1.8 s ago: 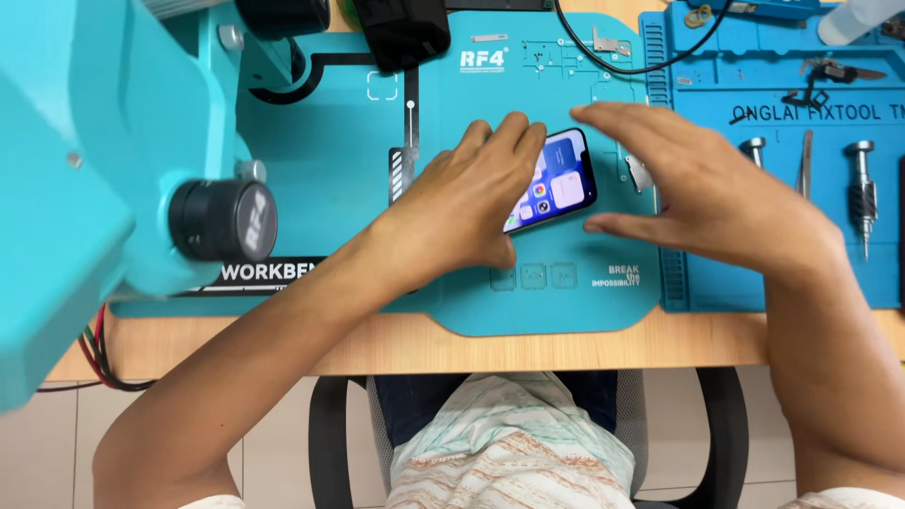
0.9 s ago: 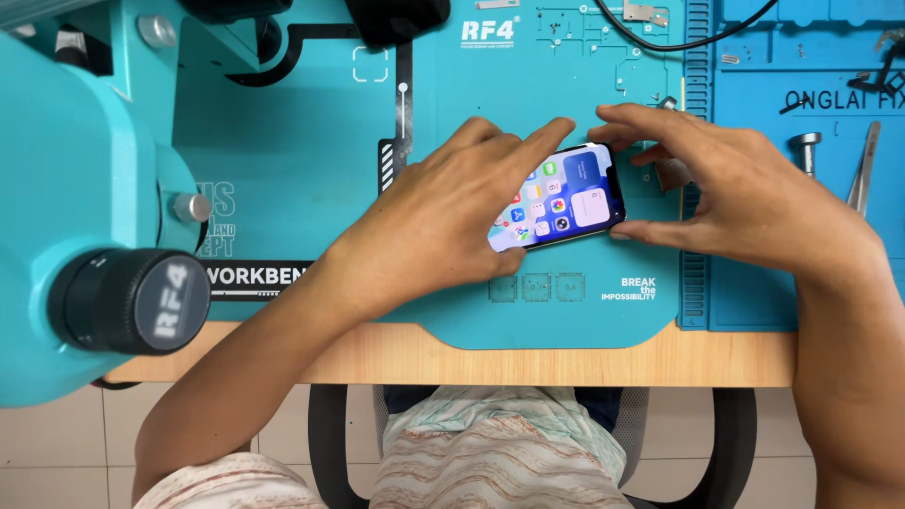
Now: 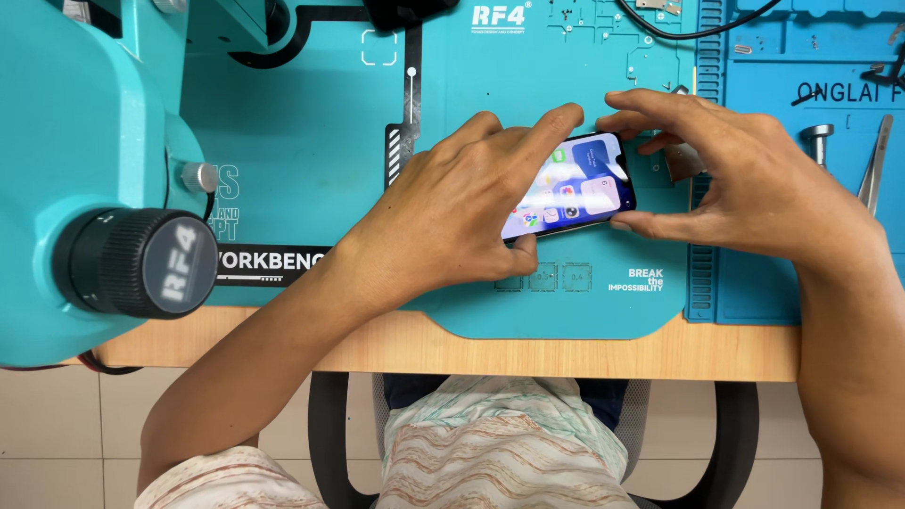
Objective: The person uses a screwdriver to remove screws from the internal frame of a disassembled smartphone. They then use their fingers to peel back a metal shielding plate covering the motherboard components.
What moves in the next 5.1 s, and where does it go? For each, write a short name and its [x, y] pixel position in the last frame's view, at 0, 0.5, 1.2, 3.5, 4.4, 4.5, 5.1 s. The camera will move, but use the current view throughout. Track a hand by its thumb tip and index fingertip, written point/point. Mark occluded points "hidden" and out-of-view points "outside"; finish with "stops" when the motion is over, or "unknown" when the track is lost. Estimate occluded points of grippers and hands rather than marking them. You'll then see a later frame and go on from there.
smartphone with hinged display panel: [563, 188] [558, 169] [554, 139] [545, 135] [552, 131] [555, 128] [561, 135]
left hand: [516, 236]/[573, 123] [537, 204]/[546, 102] [524, 147]/[528, 99] [508, 150]/[527, 117] [515, 143]/[531, 108] [518, 142]/[533, 107] [524, 135]/[538, 109]
right hand: [626, 226]/[610, 94] [640, 176]/[626, 80] [756, 69]/[765, 30] unknown

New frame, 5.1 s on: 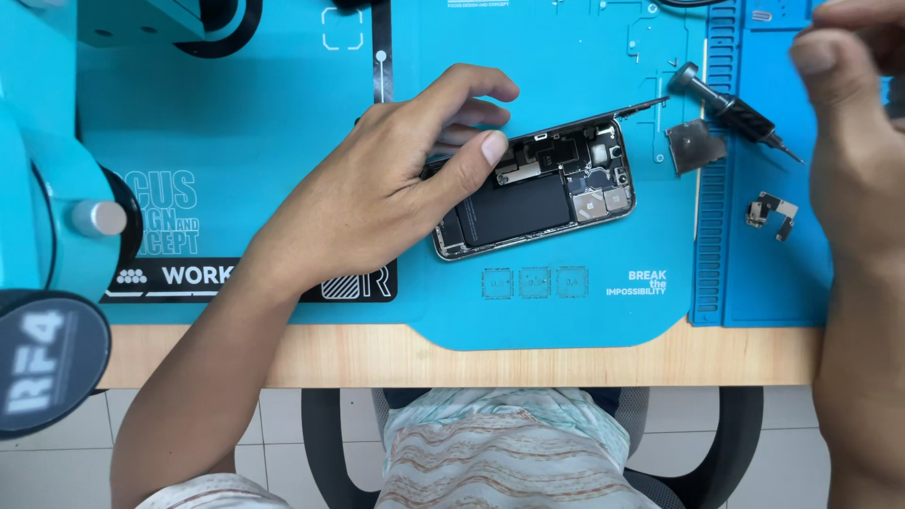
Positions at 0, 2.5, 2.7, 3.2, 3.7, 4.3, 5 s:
silver metal shielding plate: [694, 146] [694, 146] [694, 146] [702, 155] [797, 75] outside [903, 14]
left hand: [499, 140]/[519, 104] [497, 161]/[513, 110] [502, 164]/[520, 111] [507, 166]/[527, 118] [495, 146]/[519, 142] [501, 156]/[526, 147] [521, 141]/[532, 148]
right hand: [789, 62]/[799, 29] [828, 78]/[842, 27] [719, 173]/[700, 99] [709, 180]/[696, 116] [811, 84]/[802, 14] outside outside

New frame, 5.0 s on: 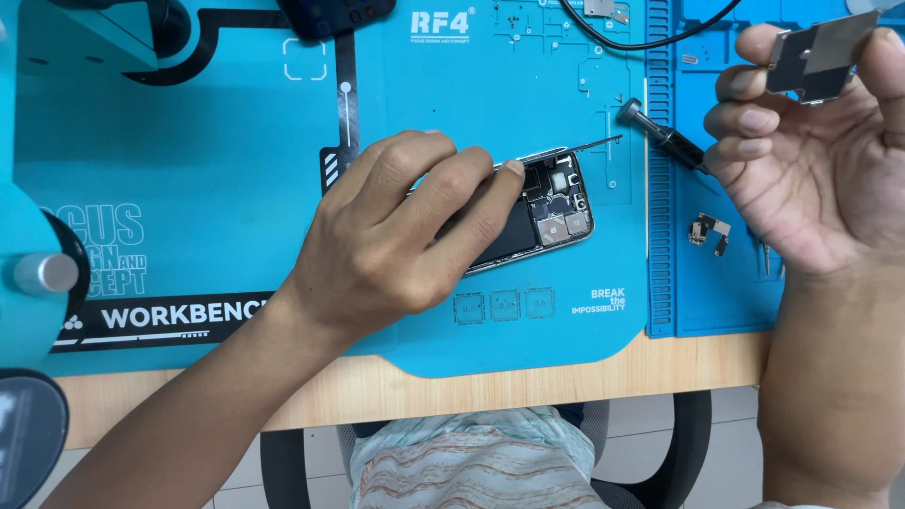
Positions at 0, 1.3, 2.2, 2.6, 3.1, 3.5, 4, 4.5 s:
smartphone with hinged display panel: [537, 158] [516, 162] [504, 172] [521, 166] stops
silver metal shielding plate: [817, 58] [559, 216] [558, 208] [563, 207] stops
left hand: [499, 163]/[510, 170] [547, 199]/[531, 182] [534, 283]/[541, 179] [540, 294]/[555, 180] [541, 302]/[560, 182] [546, 296]/[556, 182] [553, 291]/[576, 179] [540, 309]/[577, 180]
right hand: [875, 46]/[749, 42] [571, 241]/[572, 216] [568, 241]/[568, 215] [596, 233]/[598, 211] [598, 231]/[603, 207] [627, 213]/[618, 205] [626, 224]/[608, 217] [594, 251]/[582, 231]

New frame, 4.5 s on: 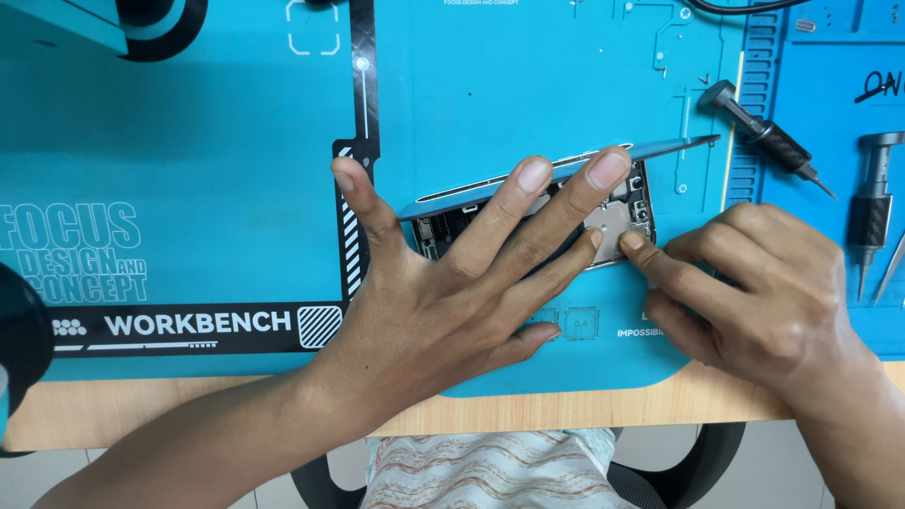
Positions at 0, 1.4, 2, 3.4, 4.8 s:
left hand: [570, 334]/[632, 195] [568, 332]/[623, 197] [573, 325]/[613, 197] [550, 289]/[598, 209] [541, 258]/[553, 227]
right hand: [640, 272]/[627, 246] [650, 250]/[614, 220] [635, 267]/[614, 222] unknown

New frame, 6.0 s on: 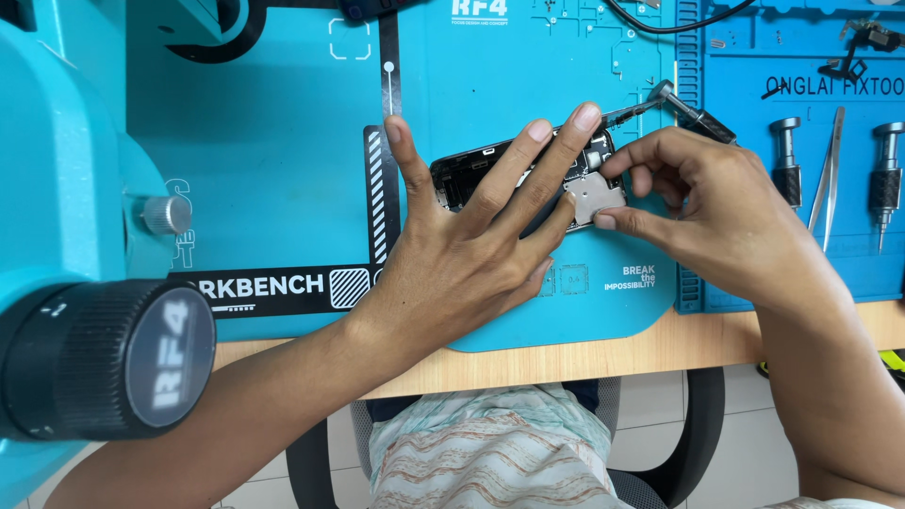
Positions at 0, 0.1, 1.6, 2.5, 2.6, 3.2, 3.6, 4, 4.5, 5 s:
left hand: [551, 218]/[559, 184] [551, 218]/[554, 193] [549, 215]/[569, 198] [551, 209]/[569, 195] [549, 207]/[565, 196] [556, 208]/[573, 191] [553, 221]/[587, 182] [557, 246]/[598, 178] stops
right hand: [602, 218]/[605, 175] [600, 228]/[609, 176] [608, 217]/[623, 184] [613, 213]/[623, 179] [614, 212]/[625, 179] [615, 209]/[607, 190] [616, 213]/[606, 193] [617, 217]/[606, 195] [636, 217]/[629, 200] [639, 242]/[632, 214]

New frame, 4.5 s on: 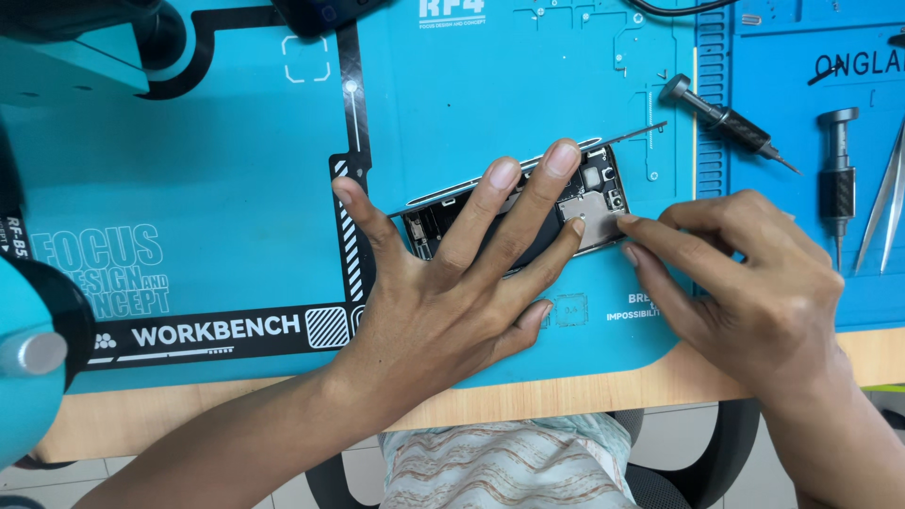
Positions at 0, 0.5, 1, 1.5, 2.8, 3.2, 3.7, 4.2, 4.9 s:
left hand: [543, 282]/[579, 207] [544, 276]/[583, 203] [549, 263]/[588, 196] [549, 257]/[589, 197] [570, 248]/[596, 179] [570, 244]/[592, 174] [565, 242]/[600, 175] [551, 247]/[596, 185] [552, 252]/[590, 180]
right hand: [635, 239]/[626, 221] [639, 266]/[630, 236] [617, 289]/[615, 233] [641, 274]/[616, 236] [610, 285]/[588, 246] [610, 291]/[586, 248] [609, 288]/[587, 245] [609, 294]/[590, 247] [630, 240]/[620, 203]

